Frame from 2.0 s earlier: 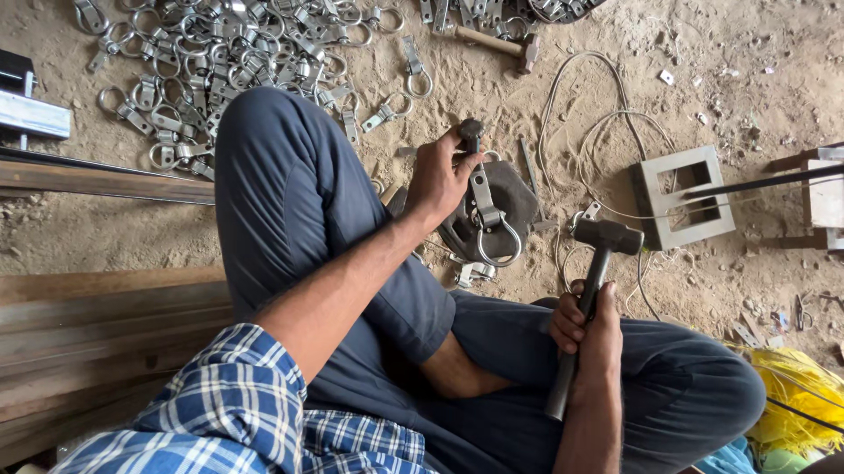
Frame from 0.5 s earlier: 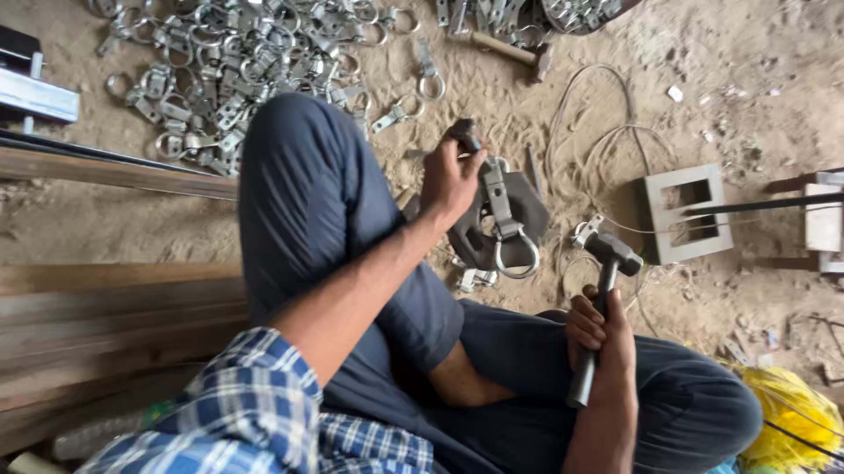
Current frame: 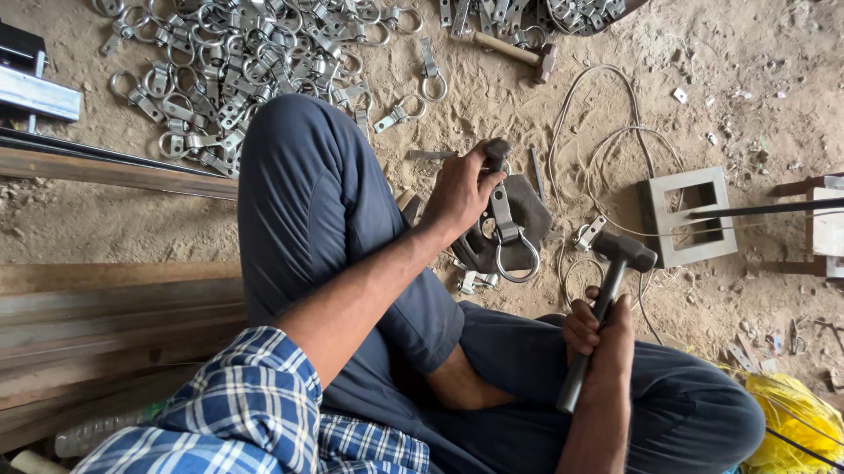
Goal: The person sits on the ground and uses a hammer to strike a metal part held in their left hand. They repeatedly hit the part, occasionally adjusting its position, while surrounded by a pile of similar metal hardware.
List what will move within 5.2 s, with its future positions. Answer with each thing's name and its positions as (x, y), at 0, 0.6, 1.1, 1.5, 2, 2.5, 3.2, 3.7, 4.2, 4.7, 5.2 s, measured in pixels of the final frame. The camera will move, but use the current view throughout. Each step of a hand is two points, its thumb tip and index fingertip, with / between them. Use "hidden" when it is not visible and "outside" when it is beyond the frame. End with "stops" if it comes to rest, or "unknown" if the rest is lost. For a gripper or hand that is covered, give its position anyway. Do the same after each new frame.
dark metal-handled hammer: (608, 292) (757, 340) (571, 279) (584, 304) (576, 301) (585, 303) (586, 304) (578, 299) stops
steel chisel with blue paint: (492, 159) (505, 181) (506, 185) (480, 320) (360, 409) stops
steel strap with ring: (506, 226) (506, 226) (506, 226) (506, 226) (506, 226) (514, 193) (502, 193) (489, 193) (495, 195) (496, 191) (506, 200)
left hand: (503, 174)/(498, 156) (513, 192)/(504, 173) (514, 191)/(511, 163) (455, 346)/(474, 302) (425, 395)/(411, 361) (492, 246)/(534, 222) (488, 164)/(476, 163) (482, 181)/(442, 161) (473, 197)/(480, 156) (448, 162)/(460, 160) (473, 166)/(466, 168)
right hand: (626, 293)/(593, 295) (727, 299)/(659, 306) (579, 297)/(544, 310) (599, 311)/(566, 314) (589, 305)/(558, 310) (601, 309)/(570, 311) (601, 307)/(568, 309) (592, 304)/(561, 307) stops

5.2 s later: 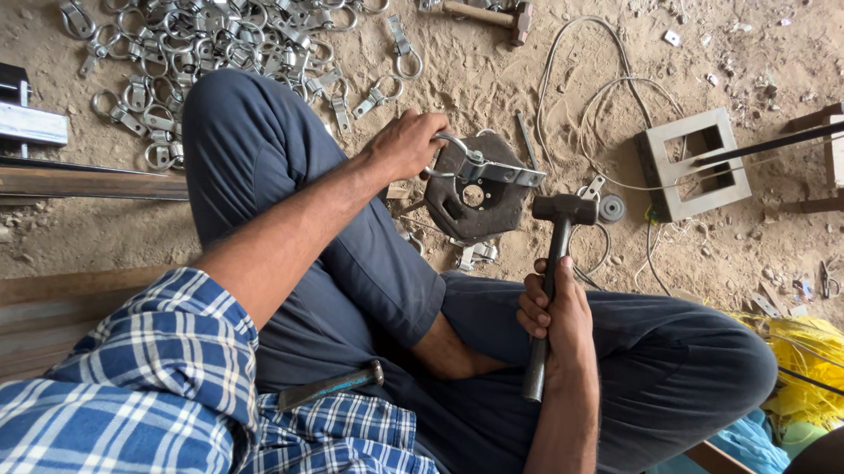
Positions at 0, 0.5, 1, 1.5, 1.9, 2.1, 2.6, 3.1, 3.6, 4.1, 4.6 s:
dark metal-handled hammer: (557, 255) (550, 254) (523, 215) (476, 186) (535, 162) (478, 178) (474, 192) (473, 200) (557, 235) (553, 224) (554, 227)
steel strap with ring: (480, 169) (454, 124) (459, 146) (451, 131) (454, 137) (449, 131) (453, 131) (452, 134) (456, 135) (452, 137) (445, 138)
left hand: (443, 139)/(436, 143) (440, 95)/(401, 89) (456, 125)/(436, 98) (441, 102)/(433, 97) (436, 103)/(428, 99) (431, 104)/(426, 97) (423, 97)/(431, 92) (419, 95)/(432, 91) (428, 89)/(428, 90) (426, 85)/(425, 85) (412, 92)/(407, 99)
right hand: (569, 259)/(538, 268) (567, 255)/(532, 268) (520, 221)/(505, 243) (475, 195)/(473, 214) (516, 184)/(503, 198) (475, 188)/(478, 204) (463, 201)/(461, 211) (470, 206)/(475, 219) (568, 229)/(539, 246) stops

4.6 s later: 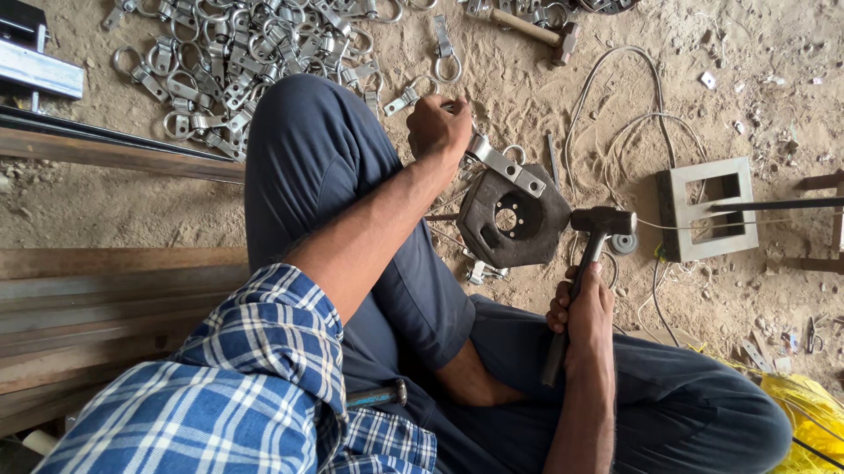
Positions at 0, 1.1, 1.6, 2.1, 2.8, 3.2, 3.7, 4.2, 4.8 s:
dark metal-handled hammer: (588, 262) (517, 213) (553, 194) (527, 205) (558, 266) stops
steel strap with ring: (487, 153) (490, 151) (494, 147) (496, 147) (503, 146) (499, 147) (493, 153) stops
left hand: (461, 100)/(454, 105) (473, 98)/(482, 96) (460, 105)/(479, 97) (471, 106)/(486, 101) (472, 116)/(475, 89) (475, 109)/(480, 100) (467, 101)/(462, 114) (471, 112)/(465, 127) (488, 106)/(472, 120)
right hand: (597, 265)/(567, 275) (514, 216)/(514, 233) (537, 208)/(531, 220) (530, 211)/(516, 231) (562, 277)/(538, 298) (546, 273)/(534, 293) stops

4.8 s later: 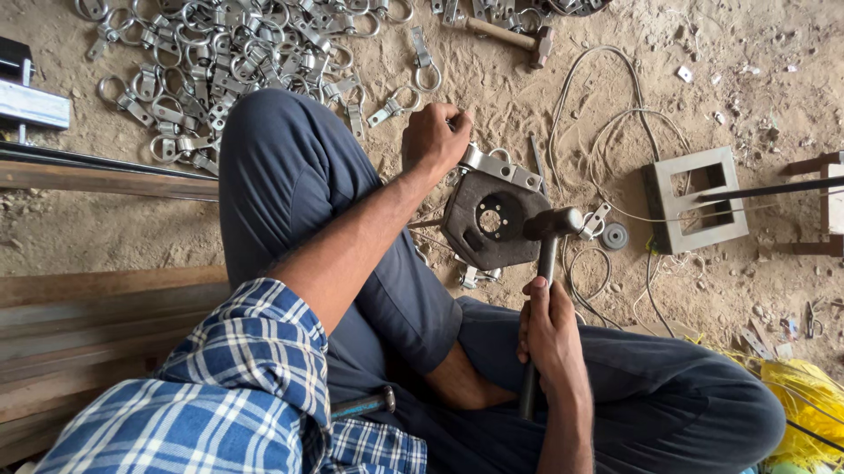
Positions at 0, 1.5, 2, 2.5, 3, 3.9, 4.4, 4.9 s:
dark metal-handled hammer: (545, 270) (545, 269) (568, 268) (537, 263) stops
right hand: (538, 278)/(521, 295) (545, 278)/(523, 295) (576, 283)/(543, 293) (542, 272)/(519, 289) stops

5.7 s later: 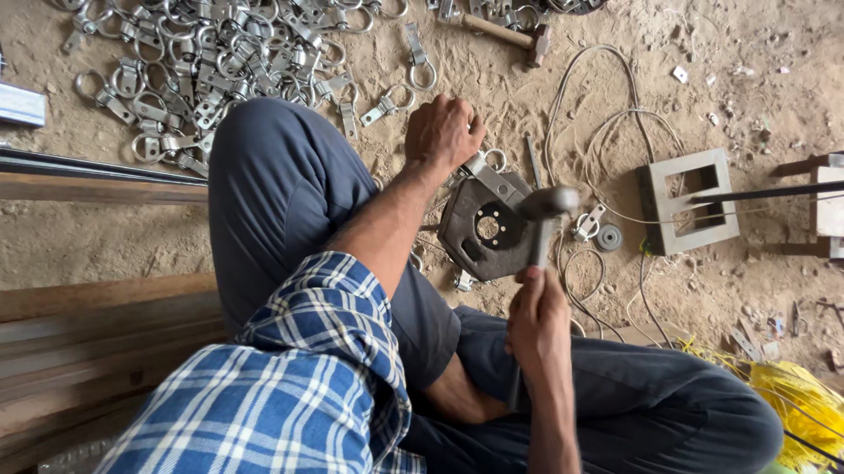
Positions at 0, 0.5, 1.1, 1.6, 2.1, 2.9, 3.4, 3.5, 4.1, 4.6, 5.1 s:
dark metal-handled hammer: (537, 259) (535, 261) (529, 256) (533, 256) (534, 257) (530, 262) (534, 254) (535, 253) (558, 277) (573, 286) (576, 284)
steel strap with ring: (480, 171) (482, 172) (478, 170) (481, 169) (479, 171) (474, 174) (479, 167) (480, 167) (482, 216) (493, 216) (507, 225)
left hand: (477, 120)/(464, 114) (479, 120)/(463, 115) (474, 123)/(461, 115) (476, 124)/(458, 124) (472, 125)/(454, 124) (471, 120)/(455, 118) (475, 119)/(462, 121) (476, 117)/(463, 118) (487, 162)/(471, 160) (462, 182)/(463, 146) (414, 372)/(405, 347)
right hand: (539, 268)/(517, 283) (534, 272)/(518, 286) (524, 267)/(513, 282) (526, 268)/(514, 283) (527, 269)/(514, 285) (525, 271)/(510, 289) (531, 266)/(515, 284) (530, 266)/(513, 283) (563, 289)/(532, 302) (580, 296)/(545, 302) (587, 291)/(551, 297)

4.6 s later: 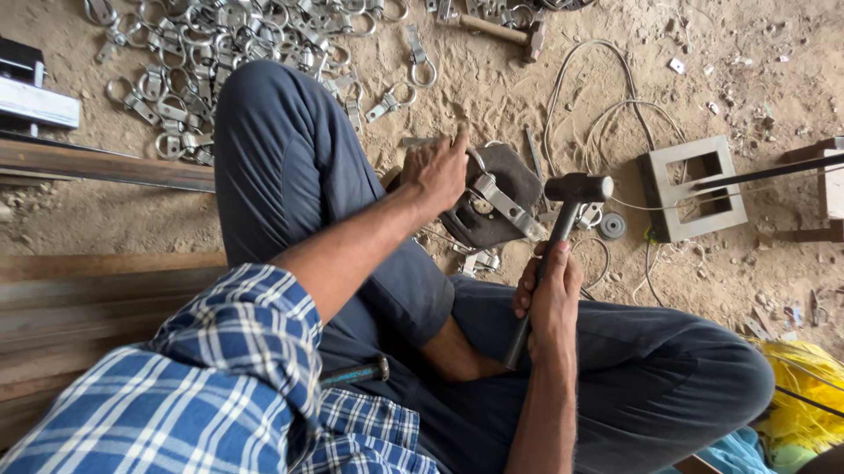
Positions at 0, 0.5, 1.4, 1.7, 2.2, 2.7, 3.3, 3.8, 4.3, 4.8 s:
dark metal-handled hammer: (559, 236) (563, 235) (626, 267) (624, 270) (615, 267) (597, 256) (619, 255) (625, 302) (613, 297) (611, 289)
steel chisel with blue paint: (351, 375) (351, 375) (532, 202) (539, 163) (546, 179) (543, 192) (556, 183) (463, 320) (362, 381) (362, 381)
left hand: (459, 161)/(460, 128) (415, 323)/(407, 304) (531, 222)/(533, 188) (546, 183)/(535, 143) (548, 203)/(550, 171) (550, 212)/(549, 194) (554, 201)/(547, 188) (423, 361)/(424, 325) (456, 305)/(450, 292) (443, 199)/(467, 169)
right hand: (566, 243)/(535, 254) (573, 240)/(541, 251) (638, 283)/(595, 282) (631, 283)/(587, 287) (624, 281)/(581, 282) (598, 271)/(571, 294) (606, 288)/(576, 297) (631, 309)/(592, 315) (623, 307)/(585, 313) (617, 303)/(578, 310)

